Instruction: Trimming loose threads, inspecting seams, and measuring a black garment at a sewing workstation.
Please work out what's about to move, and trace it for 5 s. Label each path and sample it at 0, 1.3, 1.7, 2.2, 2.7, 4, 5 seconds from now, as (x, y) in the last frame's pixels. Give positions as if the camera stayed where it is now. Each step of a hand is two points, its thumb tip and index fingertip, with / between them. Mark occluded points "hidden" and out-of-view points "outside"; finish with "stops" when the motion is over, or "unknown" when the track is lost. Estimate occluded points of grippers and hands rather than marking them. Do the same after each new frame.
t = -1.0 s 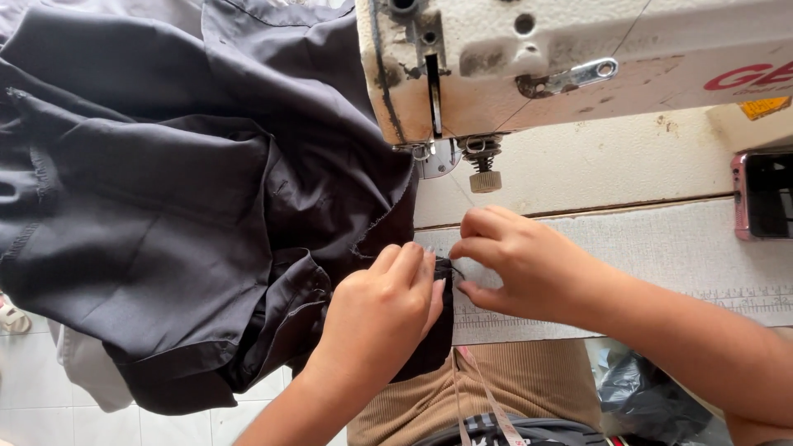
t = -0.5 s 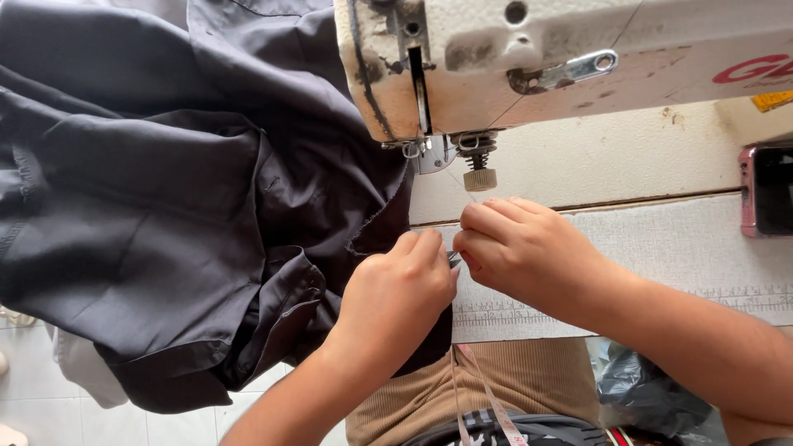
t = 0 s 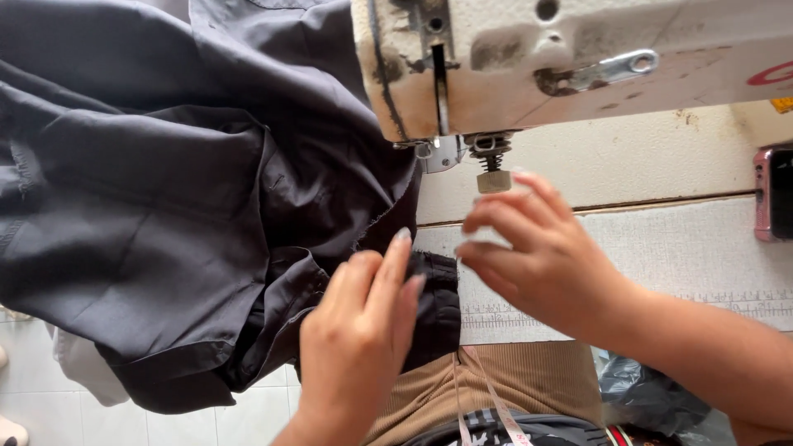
black garment: (226, 198) (215, 212) (216, 210) (216, 210) (217, 207) (171, 217) (148, 277)
black thread snips: hidden (395, 303) (397, 300) (397, 303) (428, 313) hidden (250, 431)
left hand: (417, 277)/(401, 241) (409, 304)/(399, 284) (407, 304)/(398, 286) (407, 304)/(398, 284) (436, 327)/(415, 295) (452, 240)/(475, 206) (299, 367)/(308, 350)
right hand: (464, 258)/(463, 253) (446, 290)/(441, 279) (500, 217)/(503, 207) (447, 264)/(439, 257) (459, 241)/(460, 243) (404, 416)/(368, 393) (405, 273)/(385, 259)

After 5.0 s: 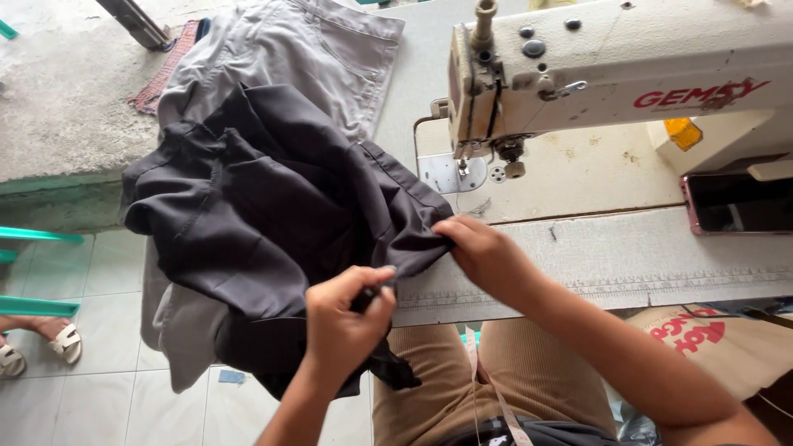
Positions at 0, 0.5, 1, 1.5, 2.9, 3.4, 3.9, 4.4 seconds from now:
black garment: (283, 229) (311, 227) (311, 229) (328, 218) (337, 213) (356, 243) (348, 277) outside
black thread snips: (375, 291) (453, 276) (430, 269) (500, 225) hidden (647, 227) (647, 227) hidden
left hand: (386, 287)/(394, 273) (460, 280)/(461, 281) (425, 283)/(425, 285) (482, 246)/(480, 224) (594, 227)/(598, 192) (321, 260)/(316, 246) (325, 242)/(317, 234) unknown
right hand: (450, 244)/(436, 232) (502, 231)/(506, 180) (515, 243)/(519, 220) (559, 273)/(544, 218) (672, 183)/(697, 157) (483, 315)/(478, 300) outside/(593, 418) (426, 361)/(404, 336)

